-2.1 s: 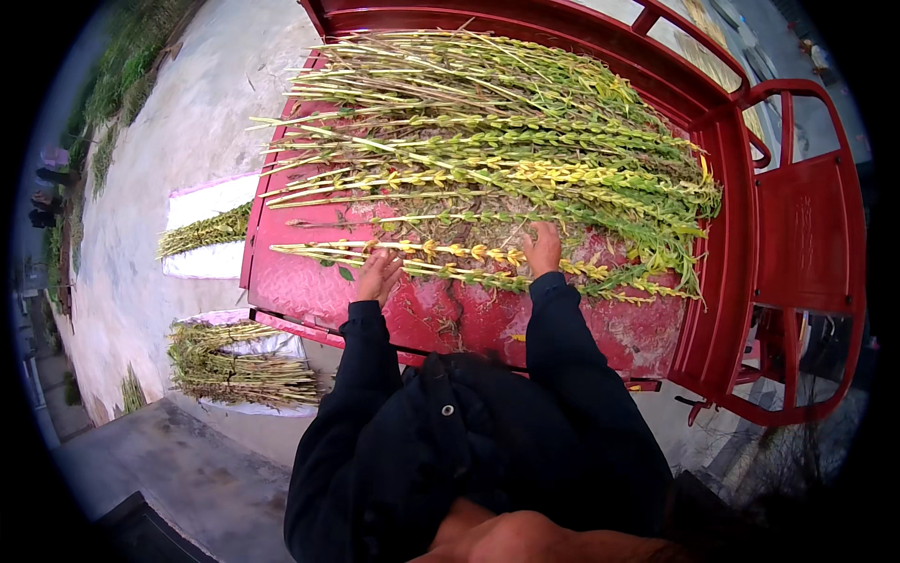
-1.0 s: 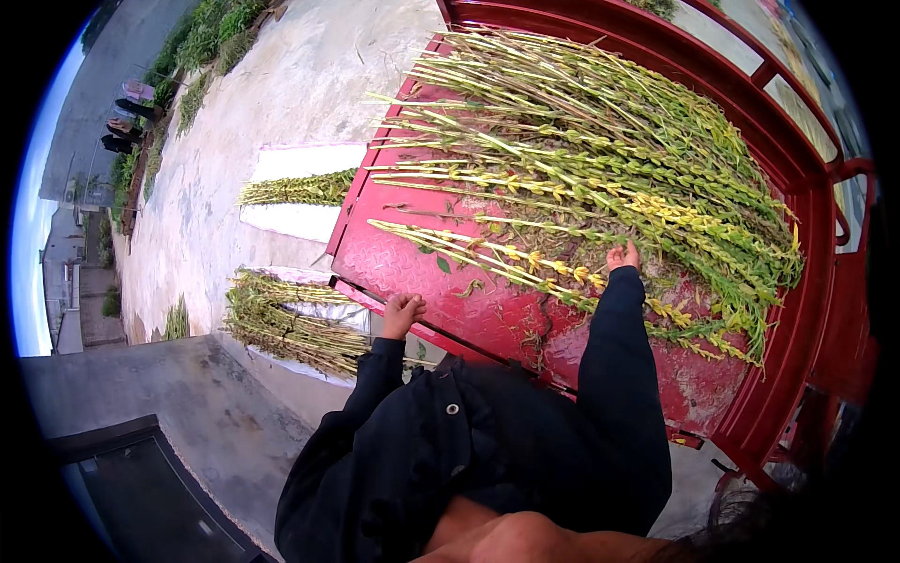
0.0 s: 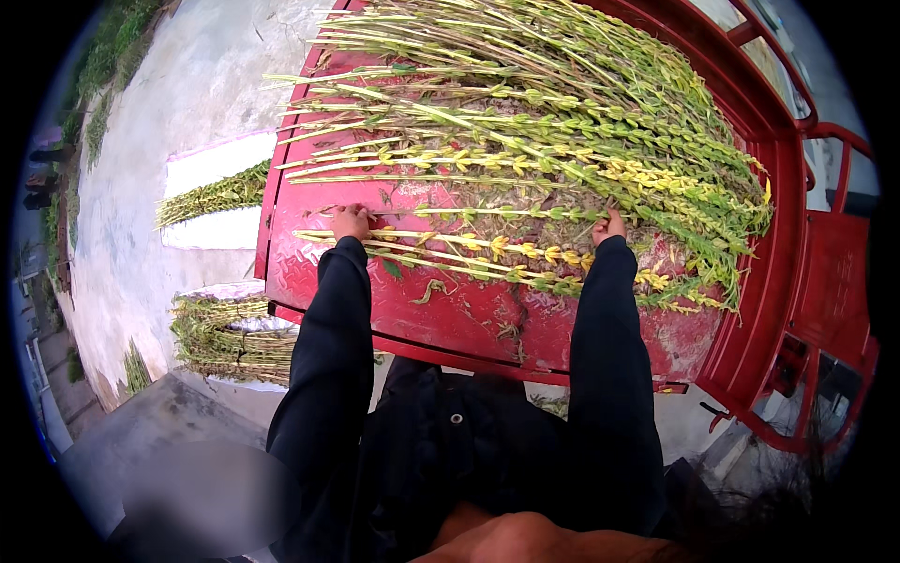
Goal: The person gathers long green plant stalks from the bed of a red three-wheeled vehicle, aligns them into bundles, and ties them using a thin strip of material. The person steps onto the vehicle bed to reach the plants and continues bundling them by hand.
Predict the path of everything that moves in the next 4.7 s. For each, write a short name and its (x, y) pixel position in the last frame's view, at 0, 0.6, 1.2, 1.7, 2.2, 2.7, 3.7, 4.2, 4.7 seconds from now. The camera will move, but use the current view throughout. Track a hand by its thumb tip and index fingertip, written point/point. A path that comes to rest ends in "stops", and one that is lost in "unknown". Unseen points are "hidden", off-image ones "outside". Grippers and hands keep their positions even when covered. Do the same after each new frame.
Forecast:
bundle of green and yellow stalks: (513, 262) (513, 262) (513, 262) (513, 262) (513, 262) (532, 258) (509, 257) (545, 265) (526, 268)
thin short green stalk: (499, 213) (475, 239) hidden hidden hidden hidden hidden hidden hidden
long green podded stalk: hidden hidden (538, 175) (535, 175) (486, 222) (528, 266) hidden hidden hidden
left hand: (365, 209)/(357, 205) (277, 195)/(276, 187) (289, 354)/(287, 350) (341, 382)/(320, 377) (402, 266)/(391, 235) (404, 260)/(402, 245) (410, 259)/(405, 246) (410, 252)/(419, 228) (399, 242)/(403, 228)
right hand: (612, 209)/(610, 210) (593, 265)/(591, 267) (583, 266)/(578, 275) (586, 186)/(595, 167) (606, 256)/(606, 241) (575, 283)/(575, 272) (604, 298)/(606, 279) (595, 289)/(601, 270) (578, 303)/(592, 282)

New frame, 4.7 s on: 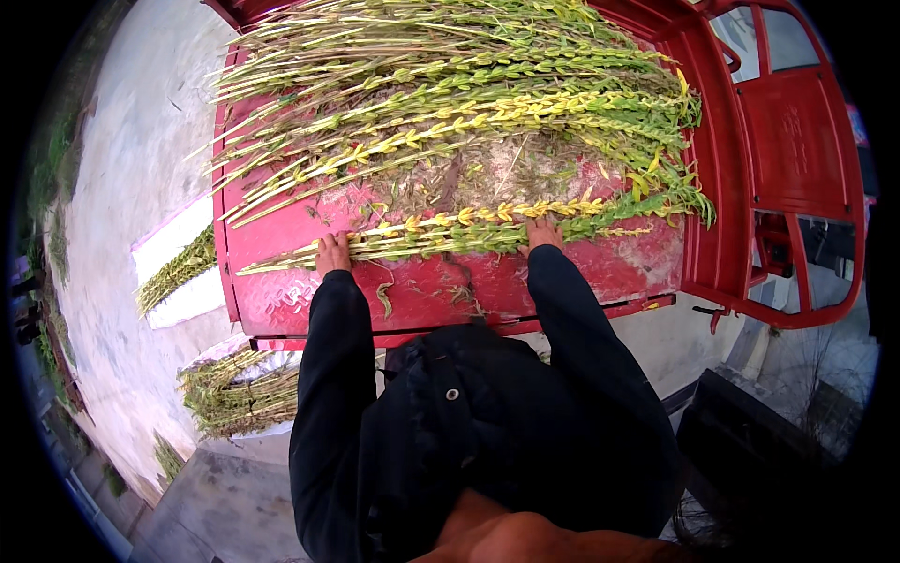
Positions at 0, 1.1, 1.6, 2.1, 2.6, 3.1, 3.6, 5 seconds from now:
bundle of green and yellow stalks: (461, 232) (440, 241) (452, 240) (458, 240) (439, 239) stops
long stalk with yellow pods: (429, 135) (428, 159) (451, 236) hidden hidden hidden hidden hidden
pair of yellow-green stalks: hidden hidden hidden hidden (431, 141) (413, 144) (437, 151) (416, 183)
left hand: (340, 247)/(340, 234) (323, 239)/(316, 239) (331, 264)/(336, 261) (370, 273)/(350, 251) (385, 282)/(367, 247) (389, 286)/(369, 253) (384, 287)/(367, 255) (283, 221)/(295, 212)
right hand: (523, 249)/(531, 225) (487, 150)/(484, 139) (488, 243)/(491, 235) (480, 240)/(482, 229) (483, 219)/(487, 203) (481, 145)/(475, 133) (475, 153)/(474, 146) (487, 169)/(490, 149)

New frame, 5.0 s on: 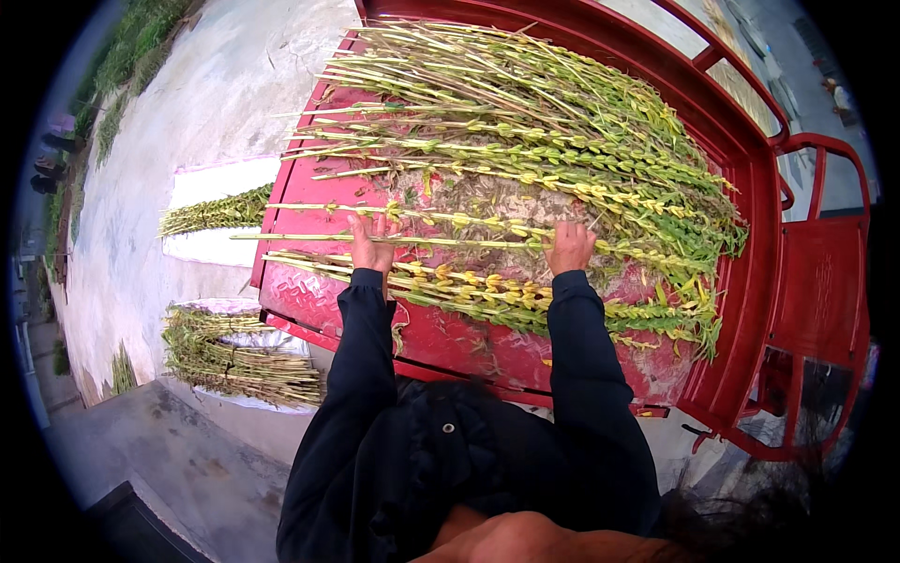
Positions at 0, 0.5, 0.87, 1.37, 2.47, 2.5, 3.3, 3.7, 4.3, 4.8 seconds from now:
pair of yellow-green stalks: (478, 232) (494, 267) (491, 295) hidden hidden hidden hidden hidden hidden hidden
handful of leafy green stalks: hidden hidden hidden hidden (494, 163) (494, 163) (461, 189) (467, 199) (475, 227) (488, 257)
left hand: (345, 219)/(356, 216) (327, 231)/(352, 229) (323, 244)/(343, 240) (345, 271)/(346, 269) (425, 289)/(434, 262) (425, 290)/(434, 262) (389, 182)/(392, 180) (391, 193)/(395, 190) (386, 239)/(391, 236) (378, 268)/(385, 274)
right hand: (545, 241)/(554, 225) (545, 268)/(556, 258) (539, 284)/(543, 285) (495, 307)/(508, 282) (530, 230)/(537, 207) (529, 219)/(534, 195) (518, 194)/(519, 176) (521, 163)/(524, 151) (533, 230)/(523, 205) (550, 224)/(560, 212)

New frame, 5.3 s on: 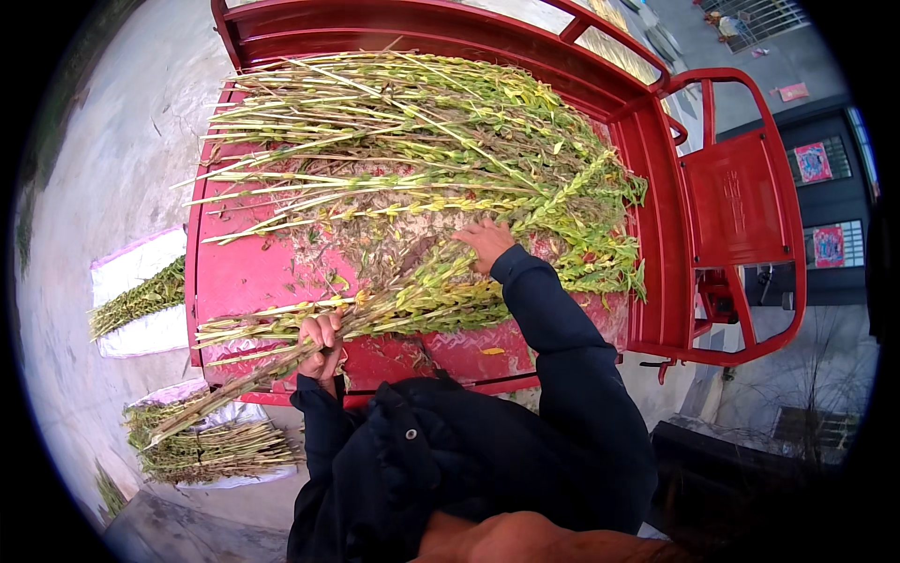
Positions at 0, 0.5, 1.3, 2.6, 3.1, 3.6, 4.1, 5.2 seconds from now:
bundle of green and yellow stalks: (429, 310) (429, 310) (391, 306) (415, 310) stops
handful of leafy green stalks: (429, 274) (441, 296) (380, 307) hidden hidden hidden hidden hidden
long stalk with dry brown tip: (471, 144) (471, 144) (471, 144) (464, 125) (487, 89) hidden hidden hidden
few stalks with yellow-green pods: hidden hidden hidden (418, 210) (418, 210) (418, 210) (416, 206) (396, 209)
left hand: (318, 359)/(317, 342) (280, 373)/(287, 361) (292, 310)/(299, 310) (357, 326)/(357, 310) stops
right hand: (480, 264)/(459, 237) (479, 287)/(473, 263) (440, 296)/(447, 275) (535, 171)/(540, 156) (552, 76)/(554, 73) (467, 192)/(470, 180) (465, 198)/(471, 191) (498, 214)/(488, 197)

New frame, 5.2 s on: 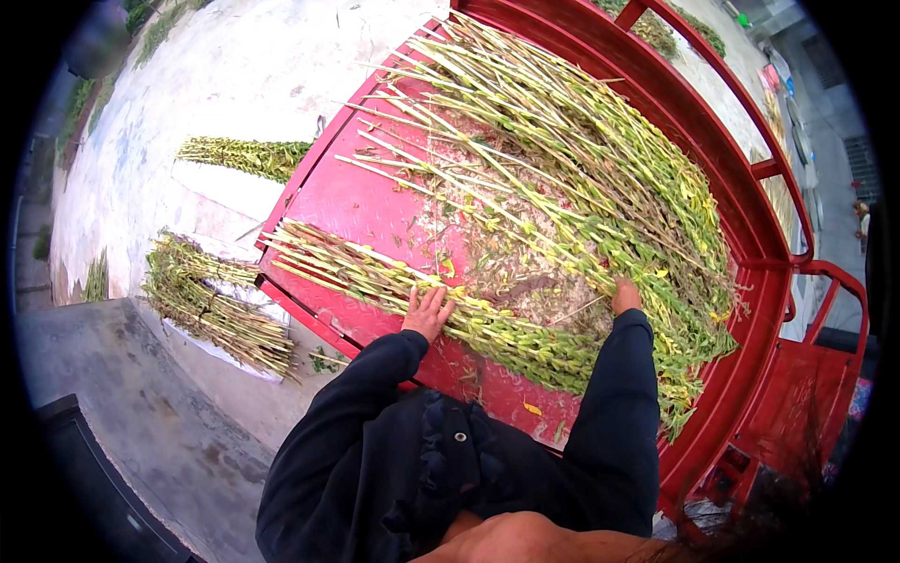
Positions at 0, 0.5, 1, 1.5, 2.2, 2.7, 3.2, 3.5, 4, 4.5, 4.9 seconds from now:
bundle of green and yellow stalks: (485, 328) (485, 328) (485, 328) (485, 328) (490, 323) (504, 326) stops
few stalks with yellow-green pods: (534, 232) (533, 228) (529, 255) (507, 304) (490, 310) hidden hidden hidden hidden hidden hidden
thick leafy green stalks: hidden hidden (584, 222) (584, 222) (584, 222) (584, 222) (565, 219) (563, 227) (583, 215) (546, 303) (598, 349)
left hand: (439, 316)/(451, 301) (438, 315)/(449, 301) (437, 313)/(448, 298) (438, 310)/(449, 295) (437, 319)/(456, 304) (444, 308)/(460, 291) (448, 307)/(463, 292) (447, 308)/(463, 288) (451, 324)/(467, 274) (448, 282)/(445, 250) (452, 299)/(464, 286)
right hand: (615, 294)/(616, 273) (569, 275)/(583, 251) (575, 297)/(582, 275) (562, 342)/(566, 318) (539, 335)/(540, 317) (546, 296)/(555, 269) (567, 230)/(571, 219) (576, 245)/(588, 227) (602, 246)/(612, 222) (554, 312)/(561, 301) (583, 337)/(624, 327)

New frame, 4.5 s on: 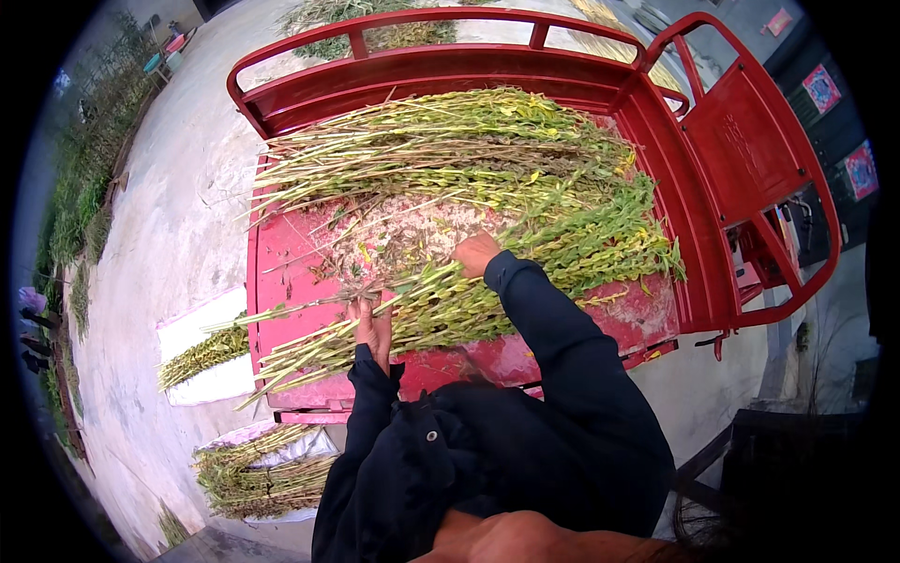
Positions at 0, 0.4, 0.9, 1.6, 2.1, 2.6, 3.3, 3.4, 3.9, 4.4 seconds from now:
bundle of green and yellow stalks: (464, 307) (464, 307) (464, 307) (453, 312) (441, 313) (440, 313) (455, 302) (447, 307) stops
thick leafy green stalks: (443, 267) (472, 257) (477, 290) (444, 300) hidden hidden hidden hidden hidden hidden
left hand: (365, 305)/(356, 291) (342, 299)/(349, 289) (316, 399)/(309, 371) (338, 341)/(344, 338) (345, 343)/(361, 339) (342, 338)/(362, 350) (380, 359)/(356, 358) (394, 362)/(365, 335) (386, 338)/(387, 322) (384, 346)/(384, 326)
right hand: (467, 270)/(465, 259) (476, 263)/(497, 231) (591, 195)/(578, 196) (539, 265)/(537, 272) (543, 272)/(544, 280) (550, 272)/(555, 285) (490, 318)/(485, 275) (489, 318)/(484, 277) (482, 221)/(481, 202) (473, 172)/(469, 165)

